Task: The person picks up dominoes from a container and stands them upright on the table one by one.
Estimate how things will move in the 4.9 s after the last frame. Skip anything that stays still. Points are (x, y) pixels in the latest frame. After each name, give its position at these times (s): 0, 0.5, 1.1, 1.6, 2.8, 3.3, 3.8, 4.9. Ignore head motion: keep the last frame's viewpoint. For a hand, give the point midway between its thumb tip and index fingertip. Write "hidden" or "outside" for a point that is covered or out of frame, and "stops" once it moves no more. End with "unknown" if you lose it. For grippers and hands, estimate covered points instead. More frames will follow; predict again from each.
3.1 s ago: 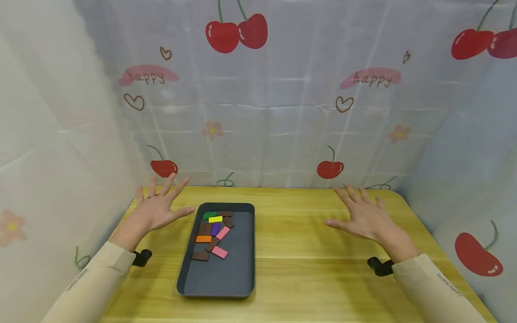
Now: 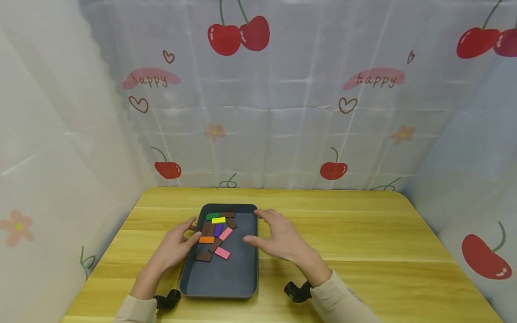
right hand: (251, 225) (239, 226) (223, 224) (219, 226) (218, 234) (218, 247) (220, 254) (222, 256)

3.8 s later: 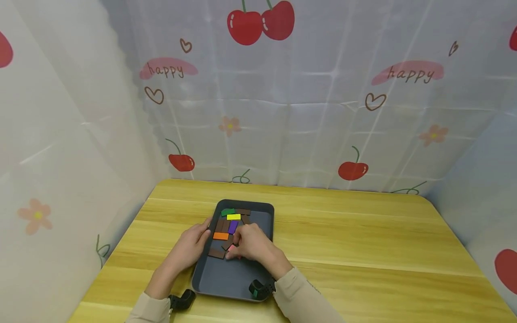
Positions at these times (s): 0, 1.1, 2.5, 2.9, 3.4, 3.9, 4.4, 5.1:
pink domino: (233, 250) (233, 251) (241, 245) (246, 240) (262, 232) (284, 225) (303, 225) (307, 225)
right hand: (233, 253) (234, 254) (240, 242) (245, 240) (262, 234) (283, 226) (302, 226) (306, 227)

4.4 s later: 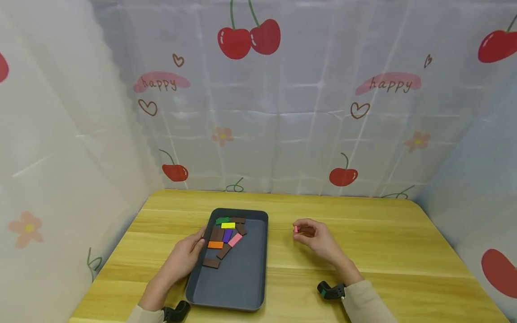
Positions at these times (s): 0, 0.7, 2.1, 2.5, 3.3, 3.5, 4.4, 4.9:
right hand: (295, 232) (299, 232) (299, 233) (298, 228) (250, 232) (239, 230) (215, 239) (209, 245)

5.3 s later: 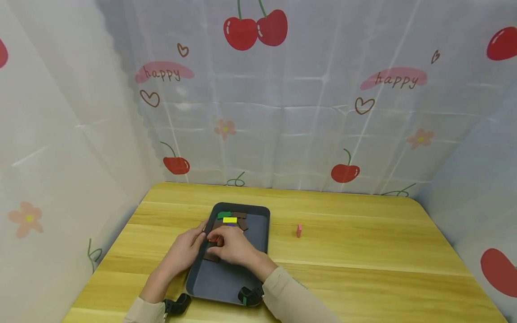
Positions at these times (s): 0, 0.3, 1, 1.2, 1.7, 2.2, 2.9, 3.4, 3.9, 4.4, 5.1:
brown domino: (212, 257) (212, 257) (210, 256) (210, 256) (209, 254) (210, 245) (226, 233) (245, 225) (265, 221) (287, 221) (311, 221)
right hand: (209, 245) (208, 251) (209, 258) (209, 258) (208, 255) (210, 246) (225, 236) (246, 227) (263, 224) (287, 220) (314, 220)

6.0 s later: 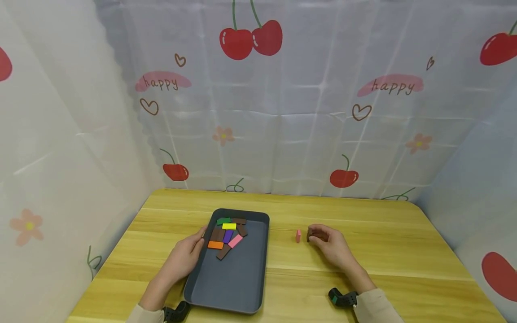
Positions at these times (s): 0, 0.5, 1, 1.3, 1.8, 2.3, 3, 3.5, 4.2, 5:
right hand: (311, 232) (311, 233) (310, 233) (311, 232) (307, 227) (279, 233) (245, 226) (231, 225) (220, 239) (215, 256)

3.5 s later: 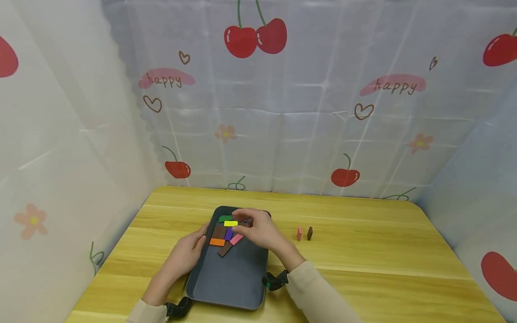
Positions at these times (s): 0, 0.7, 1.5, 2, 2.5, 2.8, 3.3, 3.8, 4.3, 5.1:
brown domino: (225, 249) (225, 249) (221, 258) (218, 261) (216, 262) (215, 264) (214, 266) (212, 265) (220, 250) (250, 244)
right hand: (233, 223) (223, 237) (217, 253) (214, 260) (214, 265) (214, 267) (213, 269) (212, 268) (218, 253) (246, 247)

